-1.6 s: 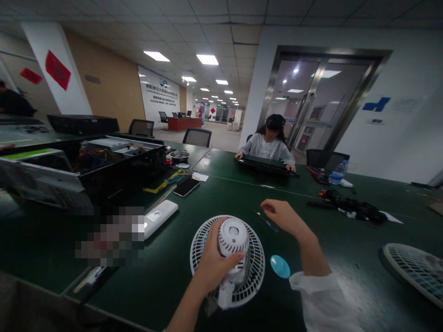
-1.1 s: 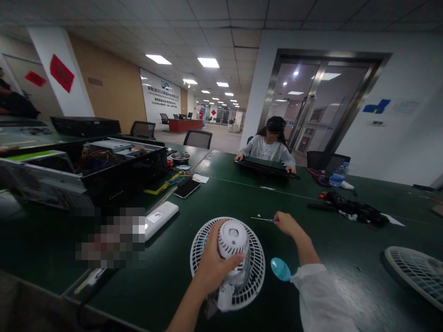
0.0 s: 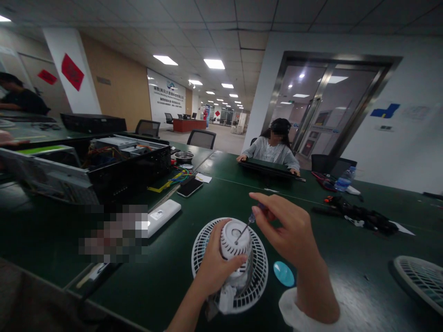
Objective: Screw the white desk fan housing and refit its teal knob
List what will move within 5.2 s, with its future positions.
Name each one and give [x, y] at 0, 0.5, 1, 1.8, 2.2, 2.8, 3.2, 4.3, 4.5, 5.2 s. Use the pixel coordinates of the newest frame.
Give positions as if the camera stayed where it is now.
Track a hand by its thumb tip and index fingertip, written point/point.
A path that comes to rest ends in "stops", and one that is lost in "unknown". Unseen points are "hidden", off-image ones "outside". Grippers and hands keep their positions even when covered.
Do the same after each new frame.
purple-handled screwdriver: [251, 220] [249, 223] [247, 224] [244, 227] [242, 220] [242, 228] [244, 225] [246, 224] [249, 221] [244, 221]
right hand: [255, 207]/[247, 197] [254, 209]/[245, 199] [254, 216]/[238, 198] [244, 213]/[240, 211] [250, 214]/[236, 198] [241, 216]/[236, 207] [244, 211]/[238, 204] [242, 209]/[240, 199] [253, 209]/[240, 191] [243, 209]/[240, 203]

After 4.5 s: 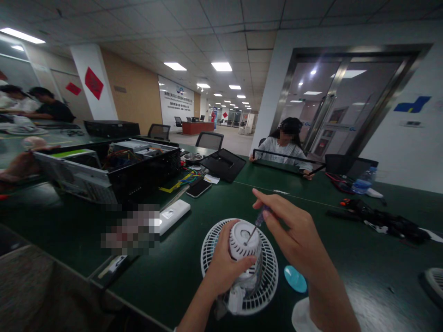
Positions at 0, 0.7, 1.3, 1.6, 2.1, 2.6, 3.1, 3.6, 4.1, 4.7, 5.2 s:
right hand: [262, 209]/[249, 192] [251, 209]/[249, 204] [254, 212]/[251, 203] [255, 209]/[249, 196] [254, 211]/[252, 203] [250, 211]/[248, 203] [258, 210]/[247, 193] [259, 209]/[248, 195] [259, 209]/[248, 192] [251, 212]/[252, 208] [262, 215]/[250, 200]

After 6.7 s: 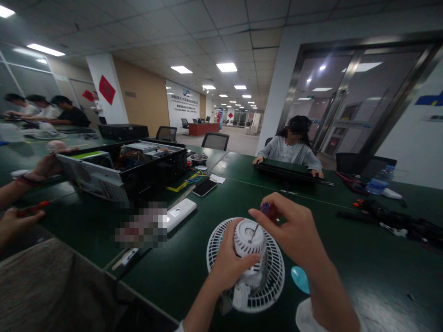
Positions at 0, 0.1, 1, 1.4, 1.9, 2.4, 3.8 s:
right hand: [252, 211]/[261, 213] [252, 208]/[257, 205] [257, 203]/[257, 200] [257, 202]/[255, 199] [257, 203]/[256, 196] [264, 202]/[264, 200] [266, 212]/[259, 200]

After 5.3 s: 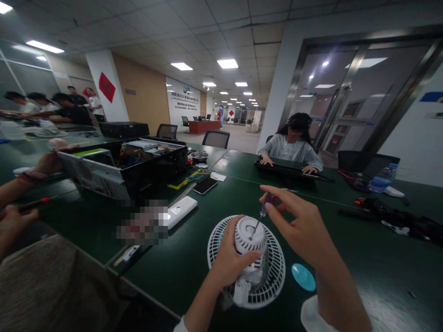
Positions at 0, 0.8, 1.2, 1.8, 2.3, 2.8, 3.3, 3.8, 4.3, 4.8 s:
right hand: [265, 203]/[257, 189] [261, 200]/[256, 186] [256, 199]/[256, 193] [256, 202]/[256, 193] [256, 202]/[252, 191] [260, 202]/[251, 188] [264, 200]/[253, 187] [256, 205]/[261, 202] [262, 200]/[265, 197] [264, 200]/[266, 196]

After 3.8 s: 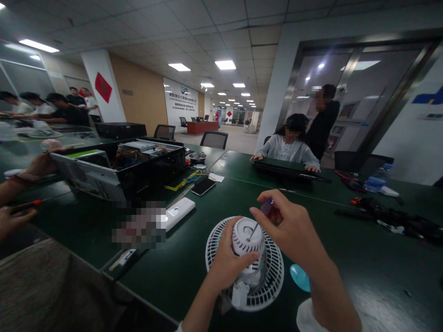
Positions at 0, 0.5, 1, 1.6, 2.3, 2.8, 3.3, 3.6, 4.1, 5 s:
purple-handled screwdriver: [260, 219] [263, 213] hidden [296, 232] [298, 252] stops
teal fan knob: [300, 278] [300, 278] [300, 278] [300, 278] [299, 282] [227, 232] [223, 230] [224, 235] [221, 241] [220, 242]
right hand: [254, 207]/[259, 204] [260, 202]/[262, 199] [262, 202]/[264, 197] [297, 229]/[300, 233] [307, 285]/[296, 280] [251, 229]/[242, 230] [249, 230]/[242, 233] [248, 234]/[242, 236] [245, 220]/[241, 218] [253, 231]/[249, 231]

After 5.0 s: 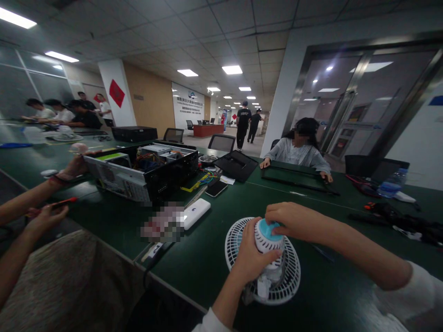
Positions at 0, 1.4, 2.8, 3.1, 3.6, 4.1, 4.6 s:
right hand: [274, 230]/[270, 230] [264, 218]/[267, 215] [269, 220]/[262, 214] [275, 224]/[265, 223] [268, 226]/[266, 223] [280, 233]/[268, 229] [275, 233]/[271, 230]

